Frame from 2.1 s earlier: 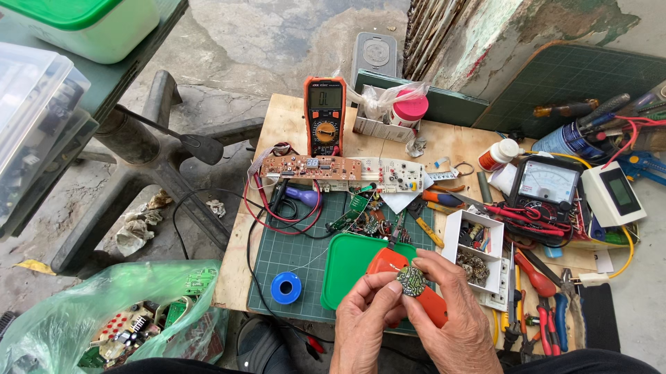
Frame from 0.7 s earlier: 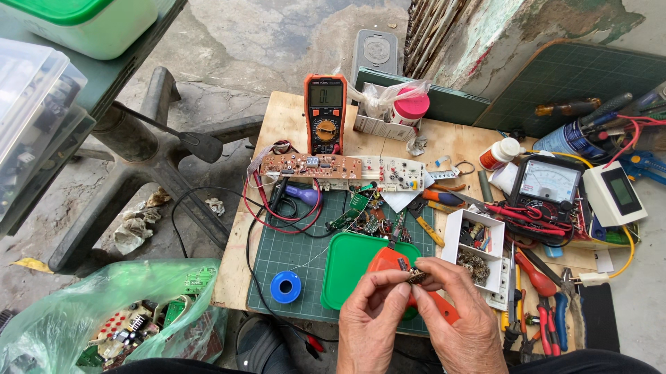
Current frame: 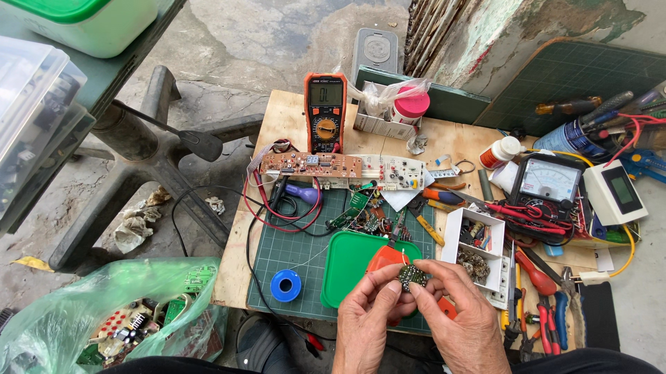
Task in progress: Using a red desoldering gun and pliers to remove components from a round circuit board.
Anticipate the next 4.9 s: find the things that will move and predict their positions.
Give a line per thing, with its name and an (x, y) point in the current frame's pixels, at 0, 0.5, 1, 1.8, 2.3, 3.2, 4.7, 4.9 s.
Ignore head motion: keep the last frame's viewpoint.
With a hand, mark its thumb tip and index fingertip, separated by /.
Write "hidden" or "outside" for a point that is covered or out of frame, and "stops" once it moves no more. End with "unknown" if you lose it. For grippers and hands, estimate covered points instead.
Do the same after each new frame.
left hand: (397, 288)/(402, 271) (396, 289)/(402, 274) (398, 289)/(399, 283) (410, 293)/(408, 289) (410, 294)/(409, 290) (396, 285)/(401, 274) stops
right hand: (416, 292)/(418, 267) (416, 292)/(418, 267) (416, 294)/(420, 267) (419, 297)/(423, 281) stops

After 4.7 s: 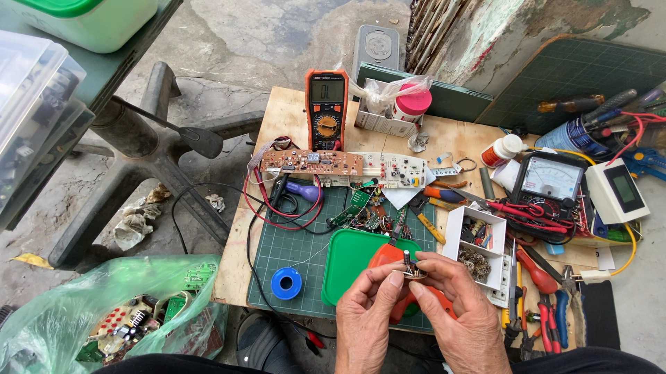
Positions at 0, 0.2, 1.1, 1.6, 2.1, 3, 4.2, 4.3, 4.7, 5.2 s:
small round circuit board: (412, 271) (414, 271) (417, 267) (411, 270) (415, 270) (405, 274) (401, 282) (407, 292) (403, 295) (328, 231)
left hand: (398, 280)/(406, 272) (402, 283)/(405, 272) (398, 283)/(402, 275) (401, 284)/(404, 265) (401, 283)/(405, 266) (394, 280)/(407, 273) (391, 295)/(391, 281) (393, 301)/(393, 290) (391, 293)/(395, 283) (321, 241)/(318, 227)
right hand: (416, 296)/(420, 271) (419, 295)/(423, 275) (418, 292)/(431, 260) (415, 292)/(423, 267) (413, 293)/(427, 260) (406, 296)/(416, 267) (414, 301)/(413, 282) (421, 307)/(420, 293) (519, 356)/(520, 311) (506, 326)/(497, 301)

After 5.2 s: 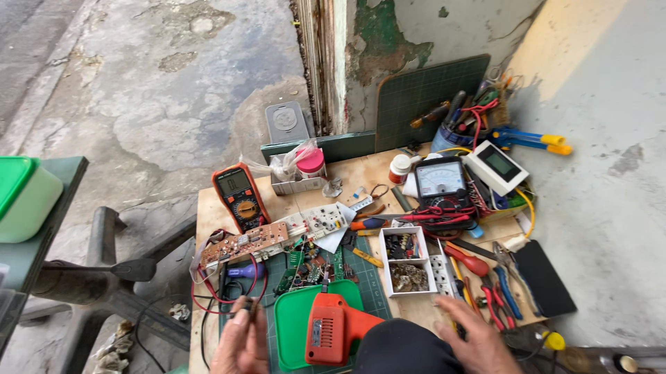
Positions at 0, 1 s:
small round circuit board: (253, 309) (241, 214)
left hand: (245, 321)/(245, 307) (228, 215)/(232, 208)
right hand: (448, 324)/(435, 304) (454, 322)/(466, 304)

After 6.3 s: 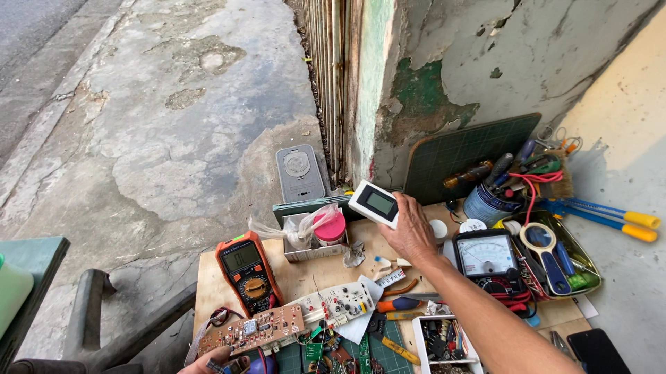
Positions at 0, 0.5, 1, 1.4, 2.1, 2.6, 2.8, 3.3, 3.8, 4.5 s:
cream magnifying glass with blue handle: (544, 252) (544, 252) (554, 244) (587, 303) (309, 371) outside outside outside outside outside
right hand: (381, 232)/(396, 197) (486, 278)/(488, 265) (558, 263)/(557, 264) (585, 312)/(565, 305) outside/(285, 370) outside outside/(287, 370) outside outside outside

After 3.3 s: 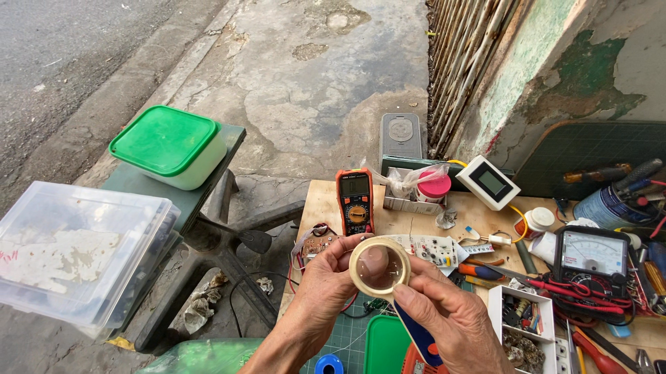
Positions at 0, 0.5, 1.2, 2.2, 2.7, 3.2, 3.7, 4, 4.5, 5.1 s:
small round circuit board: (377, 260) (376, 257) (377, 277) (405, 345) (402, 346) (402, 347) stops
cream magnifying glass with blue handle: (394, 294) (393, 294) (394, 317) outside outside stops
left hand: (384, 266)/(377, 244) (380, 262)/(379, 245) (387, 284)/(379, 255) (401, 358)/(403, 324) (407, 359)/(406, 329) (404, 360)/(406, 330) (405, 359)/(406, 329) stops
right hand: (398, 297)/(377, 286) (398, 298)/(378, 281) (401, 322)/(383, 307) outside outside outside outside outside outside/(416, 372) outside/(417, 372)

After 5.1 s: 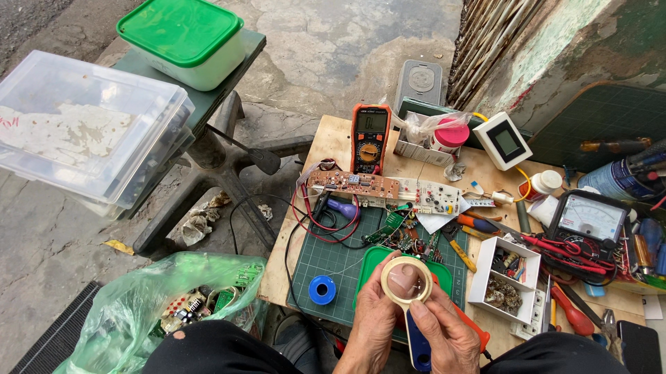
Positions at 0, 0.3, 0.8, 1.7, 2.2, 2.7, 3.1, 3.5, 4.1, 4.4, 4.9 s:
cream magnifying glass with blue handle: (411, 305) (411, 305) (411, 305) (411, 306) (411, 306) (411, 306) (411, 307) (411, 305) (465, 279) (454, 273) (447, 278)
left hand: (408, 273)/(405, 255) (409, 275)/(405, 256) (408, 276)/(405, 257) (412, 276)/(405, 257) (409, 276)/(405, 256) (409, 277)/(404, 256) (410, 276)/(405, 256) (410, 277)/(405, 257) (412, 287)/(403, 255) (414, 295)/(400, 252) (414, 298)/(401, 254)
right hand: (415, 312)/(411, 295) (416, 313)/(413, 296) (416, 314)/(414, 296) (415, 313)/(416, 296) (416, 313)/(416, 296) (415, 313)/(415, 297) (415, 313)/(416, 295) (415, 313)/(416, 295) (463, 282)/(456, 275) (435, 276)/(431, 277) (426, 288)/(424, 281)

